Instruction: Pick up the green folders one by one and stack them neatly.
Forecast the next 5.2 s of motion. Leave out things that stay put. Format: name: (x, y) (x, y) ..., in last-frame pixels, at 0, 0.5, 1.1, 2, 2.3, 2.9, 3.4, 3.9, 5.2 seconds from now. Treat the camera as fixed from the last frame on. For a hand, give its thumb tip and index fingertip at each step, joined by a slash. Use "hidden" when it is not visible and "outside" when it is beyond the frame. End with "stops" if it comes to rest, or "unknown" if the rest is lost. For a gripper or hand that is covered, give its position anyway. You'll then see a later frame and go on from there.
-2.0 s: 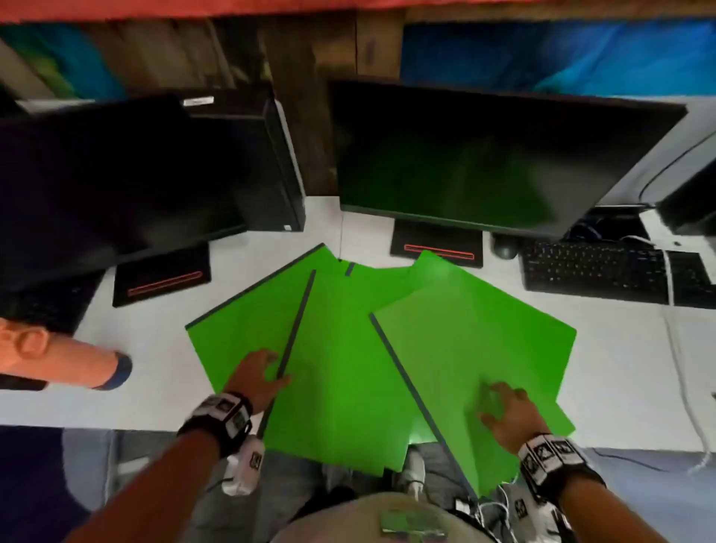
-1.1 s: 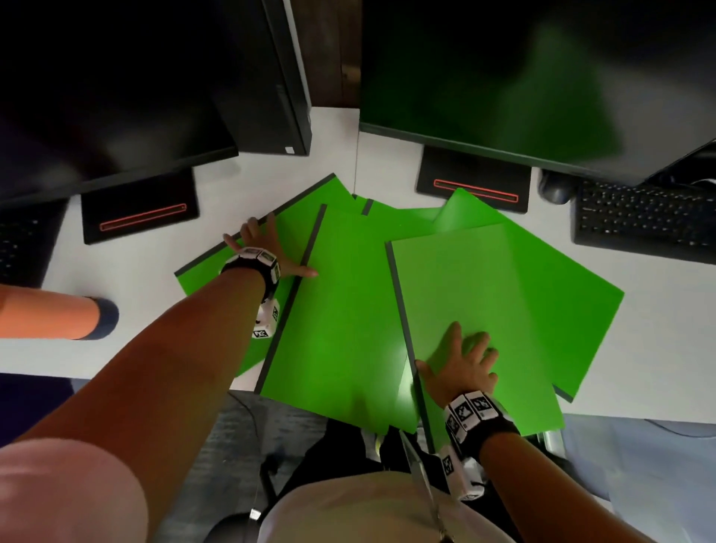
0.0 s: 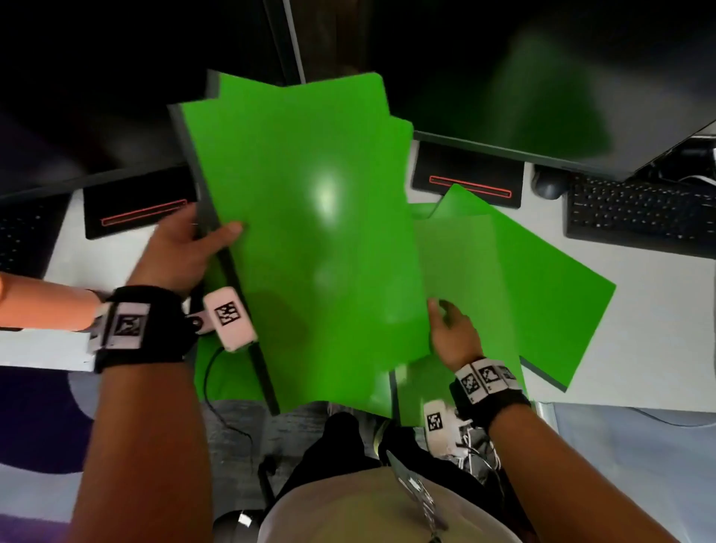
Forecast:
green folder with grey spine: (308, 230) (435, 235) (440, 325) hidden hidden hidden hidden hidden hidden
green folder with grey spine: (311, 252) (400, 259) (442, 331) (441, 331) (419, 295) hidden hidden hidden hidden
green folder with grey spine: hidden hidden (372, 305) (277, 261) (377, 278) (397, 240) (300, 201) (273, 217) (387, 223)
light green folder with grey spine: (453, 317) (453, 317) (453, 317) (453, 317) (453, 317) (453, 317) (453, 317) (453, 317) (438, 248)
green folder with grey spine: (510, 287) (510, 287) (510, 287) (510, 287) (510, 287) (510, 287) (505, 286) (504, 307) (439, 184)
left hand: (240, 229)/(243, 218) (344, 241)/(346, 218) (356, 296)/(312, 269) (221, 250)/(227, 242) (324, 269)/(322, 259) (347, 265)/(329, 238) (276, 241)/(266, 224) (251, 249)/(243, 236) (334, 241)/(324, 218)
right hand: (428, 300)/(434, 301) (440, 280)/(460, 265) (478, 333)/(487, 332) (480, 332)/(489, 326) (471, 280)/(486, 280) (455, 281)/(467, 265) (487, 277)/(526, 246) (484, 278)/(536, 250) (528, 225)/(530, 207)

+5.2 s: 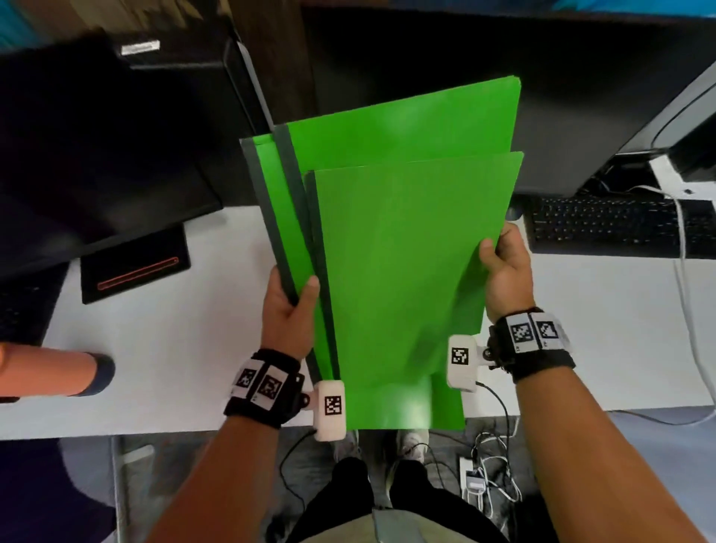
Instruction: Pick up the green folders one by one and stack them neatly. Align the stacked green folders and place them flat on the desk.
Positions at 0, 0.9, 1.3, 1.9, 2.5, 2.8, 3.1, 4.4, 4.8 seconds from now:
light green folder with grey spine: (408, 274) (401, 275) (289, 256) (264, 251) (252, 248) (241, 257) (291, 276) hidden hidden
green folder with grey spine: (397, 330) (397, 330) (395, 335) (403, 329) (413, 320) (459, 303) (429, 267) (426, 270) (419, 280)
left hand: (311, 278)/(301, 259) (333, 280)/(319, 256) (244, 255)/(234, 248) (218, 250)/(207, 245) (202, 248)/(192, 245) (194, 260)/(182, 257) (243, 262)/(236, 254) (321, 215)/(335, 215) (343, 287)/(346, 262)
right hand: (483, 246)/(480, 230) (456, 266)/(462, 250) (413, 335)/(461, 327) (438, 344)/(462, 341) (459, 329)/(458, 323) (502, 317)/(508, 315) (497, 299)/(496, 286) (480, 271)/(498, 245) (480, 286)/(487, 265)

